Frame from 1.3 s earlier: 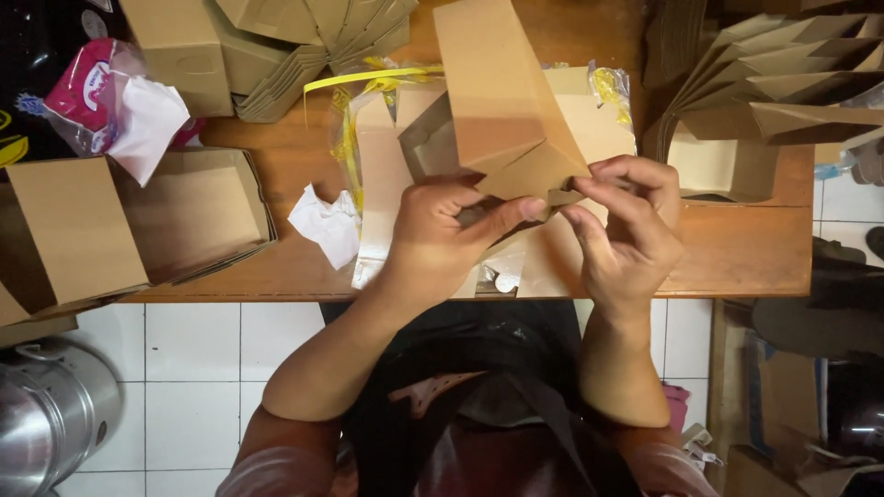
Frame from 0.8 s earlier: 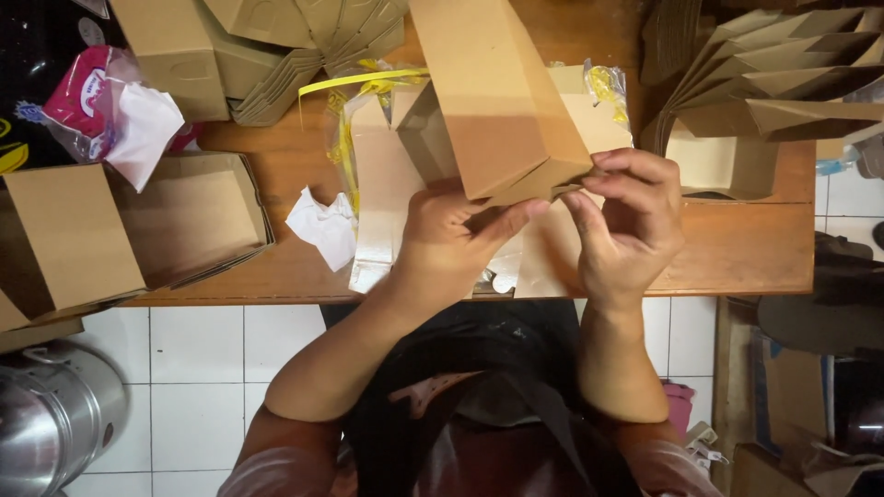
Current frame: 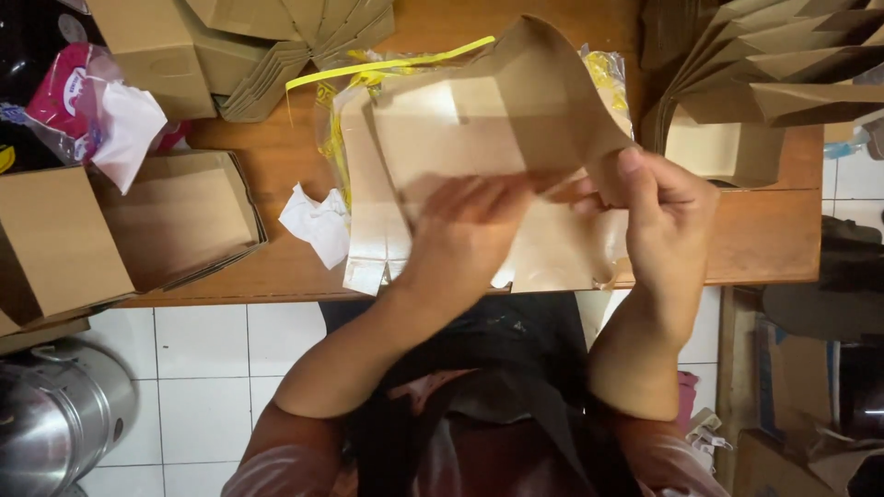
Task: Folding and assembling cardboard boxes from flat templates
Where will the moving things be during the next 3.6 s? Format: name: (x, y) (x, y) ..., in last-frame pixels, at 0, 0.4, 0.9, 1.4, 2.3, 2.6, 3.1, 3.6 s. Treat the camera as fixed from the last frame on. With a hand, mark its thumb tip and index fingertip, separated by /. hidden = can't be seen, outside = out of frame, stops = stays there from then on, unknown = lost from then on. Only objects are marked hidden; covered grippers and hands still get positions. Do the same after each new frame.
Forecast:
brown cardboard box with lid: (495, 131) (484, 128) (483, 128) (478, 129) (466, 132) (468, 143) (514, 181) (488, 194)
left hand: (518, 194)/(542, 184) (522, 195)/(518, 183) (515, 195)/(503, 191) (518, 196)/(512, 187) (506, 203)/(527, 194) (508, 207)/(518, 220) (518, 271)/(517, 271) (437, 206)/(375, 139)
right hand: (622, 155)/(591, 163) (564, 191)/(592, 144) (541, 178)/(565, 143) (542, 182)/(573, 156) (550, 191)/(564, 175) (533, 219)/(549, 218) (653, 183)/(660, 155) (580, 231)/(574, 192)

